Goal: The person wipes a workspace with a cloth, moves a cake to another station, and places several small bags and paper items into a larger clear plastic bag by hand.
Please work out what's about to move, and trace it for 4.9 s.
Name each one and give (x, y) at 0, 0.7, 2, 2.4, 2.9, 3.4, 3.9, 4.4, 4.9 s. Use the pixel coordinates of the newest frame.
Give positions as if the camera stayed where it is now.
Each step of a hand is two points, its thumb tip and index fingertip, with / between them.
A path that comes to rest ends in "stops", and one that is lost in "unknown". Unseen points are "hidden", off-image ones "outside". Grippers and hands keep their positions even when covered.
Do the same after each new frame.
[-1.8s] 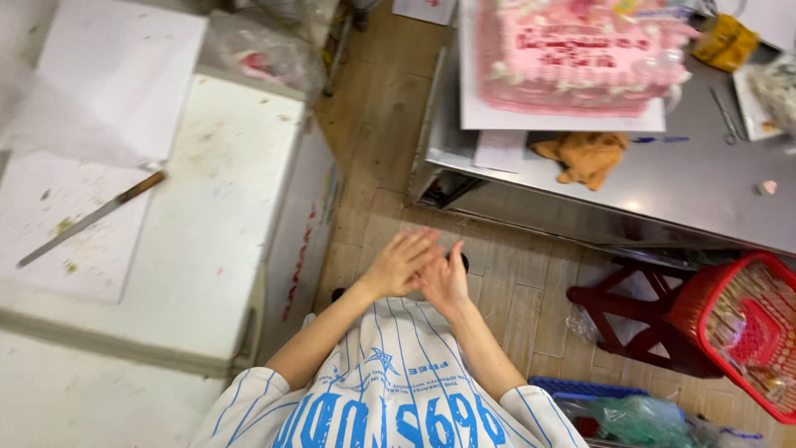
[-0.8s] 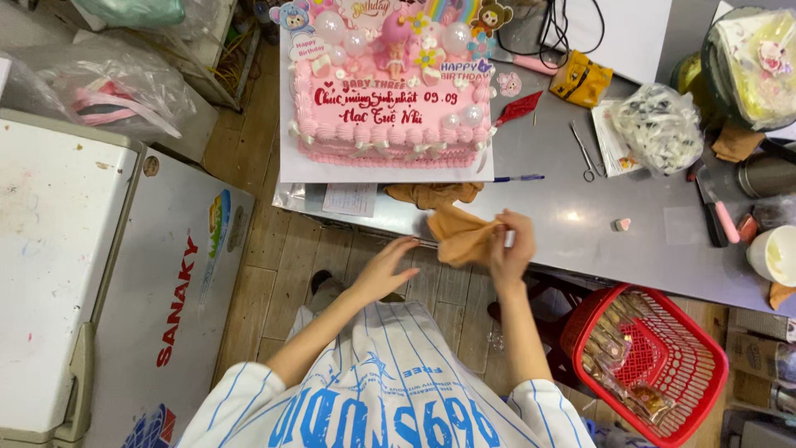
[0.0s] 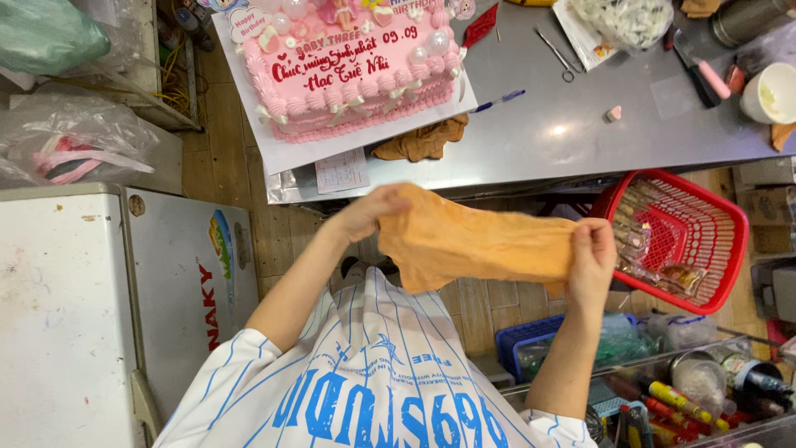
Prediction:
orange cloth: (473, 243) (512, 211) (526, 223) (536, 219) (549, 259) (493, 263) (520, 253) (526, 247) (551, 216)
left hand: (403, 199)/(421, 196) (431, 217)/(429, 182) (429, 237)/(413, 211) (421, 229)/(416, 221) (393, 227)/(470, 207) (448, 242)/(465, 231) (509, 249)/(519, 254) (529, 243)/(521, 201) (515, 260)/(510, 230)
right hand: (582, 218)/(576, 229) (547, 234)/(553, 206) (567, 205)/(570, 181) (582, 200)/(588, 192) (639, 173)/(589, 158) (529, 204)/(508, 199) (499, 220)/(468, 218) (517, 219)/(486, 206) (555, 196)/(506, 185)

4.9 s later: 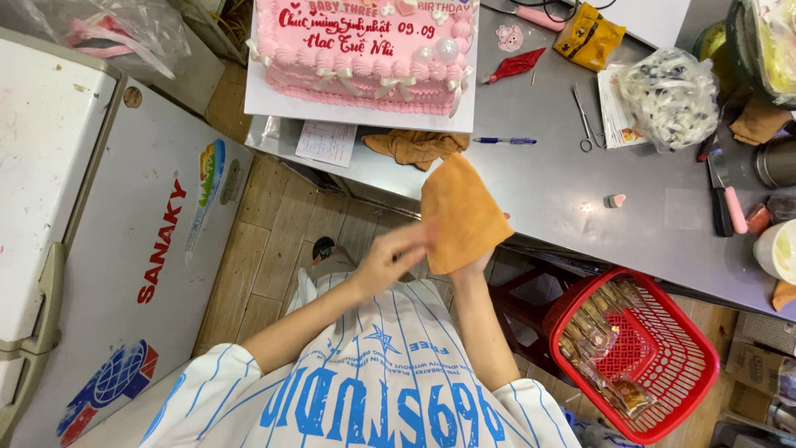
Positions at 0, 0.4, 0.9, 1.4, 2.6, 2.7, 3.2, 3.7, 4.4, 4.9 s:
pink birthday cake on white board: (363, 40) (363, 40) (363, 40) (363, 40) outside outside outside outside outside (372, 14)
orange cloth: (460, 214) (396, 210) (415, 229) (424, 235) (499, 63) (508, 51) (501, 78) (486, 94) (474, 219) (483, 258)
left hand: (426, 258)/(438, 230) (384, 197)/(389, 185) (412, 213)/(416, 208) (428, 250)/(423, 221) (384, 145)/(392, 115) (383, 143)/(393, 117) (387, 152)/(397, 122) (388, 155)/(400, 125) (397, 154)/(403, 129) (393, 152)/(390, 124)
right hand: (502, 220)/(460, 190) (391, 254)/(388, 230) (422, 237)/(420, 222) (426, 225)/(434, 203) (503, 30)/(510, 27) (511, 18)/(522, 11) (492, 56)/(505, 51) (473, 69)/(488, 68) (457, 195)/(464, 199) (467, 233)/(475, 239)

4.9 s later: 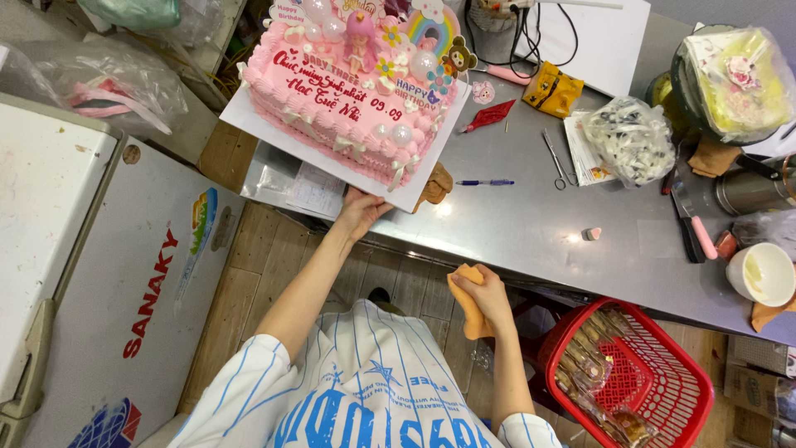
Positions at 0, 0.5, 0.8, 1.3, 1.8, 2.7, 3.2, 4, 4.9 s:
pink birthday cake on white board: (351, 90) (343, 123) (347, 120) (338, 128) (349, 137) (337, 124) (341, 127) (348, 125) (347, 130)
orange cloth: (470, 299) (479, 281) (490, 247) (456, 180) (420, 221) (428, 241) (440, 255) (461, 279) (475, 195)
left hand: (379, 196)/(376, 168) (331, 233)/(341, 207) (246, 217)/(290, 205) (227, 232)/(289, 209) (260, 225)/(314, 207) (292, 219)/(338, 208) (287, 222)/(336, 210) (312, 237)/(312, 206) (235, 222)/(289, 208)
right hand: (453, 274)/(461, 279) (467, 255)/(472, 256) (488, 220)/(487, 218) (460, 149)/(457, 149) (420, 192)/(418, 187) (408, 216)/(412, 218) (413, 238)/(419, 235) (446, 255)/(447, 251) (472, 171)/(483, 167)

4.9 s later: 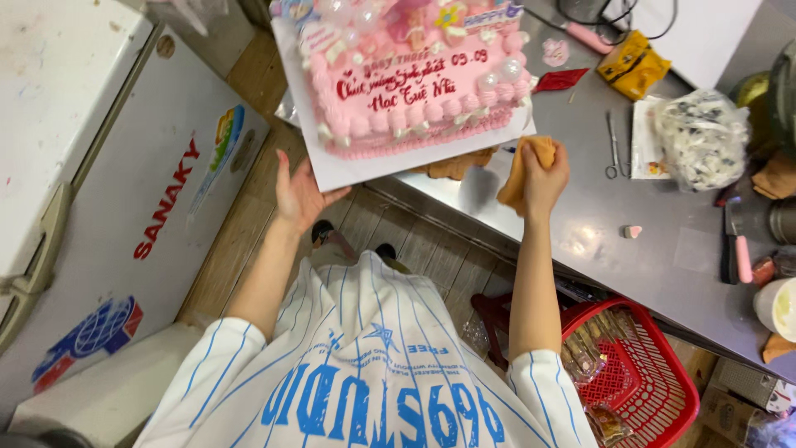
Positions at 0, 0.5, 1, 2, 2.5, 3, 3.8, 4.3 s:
pink birthday cake on white board: (413, 75) (408, 84) (400, 84) (405, 78) (402, 77) (406, 78) (402, 89) (411, 72)
orange cloth: (522, 172) (506, 139) (443, 237) (432, 208) (441, 208) (504, 184) (561, 200) (561, 200)
left hand: (275, 154)/(328, 150) (321, 178)/(362, 181) (398, 233)/(410, 210) (329, 187)/(382, 194) (347, 186)/(397, 193) (337, 190)/(391, 196) (280, 196)/(335, 186) (259, 162)/(304, 144)
right hand: (528, 147)/(539, 144) (508, 133)/(530, 128) (448, 229)/(460, 210) (434, 203)/(449, 198) (435, 211)/(440, 195) (511, 160)/(507, 150) (490, 191)/(490, 184) (513, 192)/(480, 169)

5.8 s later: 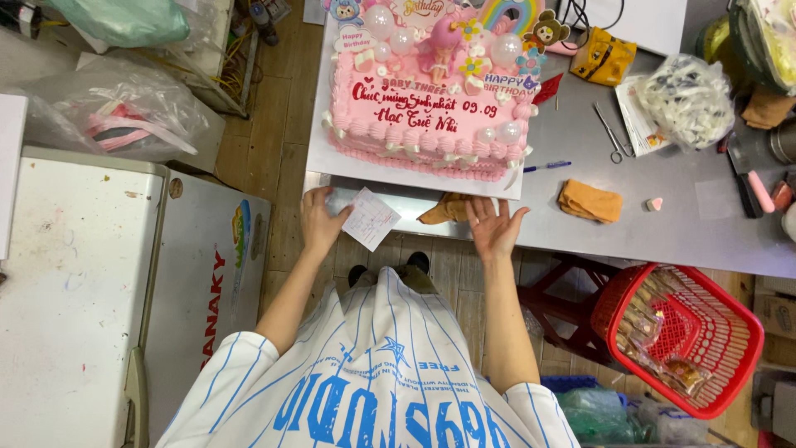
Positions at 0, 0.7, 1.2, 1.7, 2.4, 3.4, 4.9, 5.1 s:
stained orange cloth: (448, 209) (448, 209) (448, 209) (439, 207) (435, 210) (454, 212) (372, 261) (365, 244)
white paper note: (369, 219) (395, 252) (552, 193) (576, 111) stops
red piping bag: (547, 88) (547, 88) (547, 88) (547, 88) (539, 67) (536, 116) stops
left hand: (350, 209)/(332, 188) (379, 255)/(377, 250) (384, 219)/(384, 214) (416, 199)/(414, 199) (418, 201)/(416, 198) (449, 230)/(447, 220) (323, 232)/(317, 232) (303, 233)/(296, 231)
right hand: (528, 205)/(496, 186) (411, 243)/(409, 234) (570, 202)/(578, 199) (594, 114)/(607, 111) (528, 110)/(519, 100) (485, 215)/(466, 219) (410, 267)/(401, 259) (419, 289)/(416, 246)

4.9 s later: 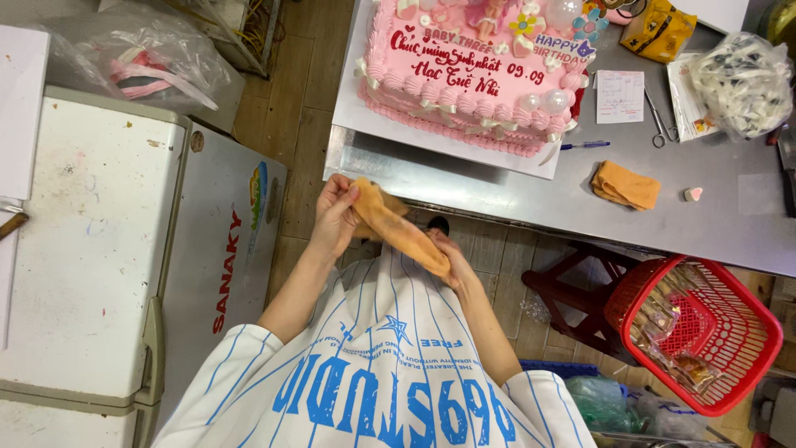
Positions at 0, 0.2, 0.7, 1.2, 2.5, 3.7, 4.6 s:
stained orange cloth: (396, 228) (392, 208) (399, 211) (408, 199) (432, 213) (503, 225) (635, 162)
left hand: (354, 188)/(348, 187) (336, 185)/(329, 183) (336, 190)/(322, 186) (350, 197)/(352, 174) (303, 175)/(370, 173) (503, 242)/(510, 229) (485, 233)/(484, 223)
right hand: (432, 237)/(424, 229) (443, 257)/(442, 215) (461, 216)/(466, 198) (462, 220)/(467, 200) (481, 216)/(470, 203) (510, 222)/(507, 214) (586, 181)/(630, 161)

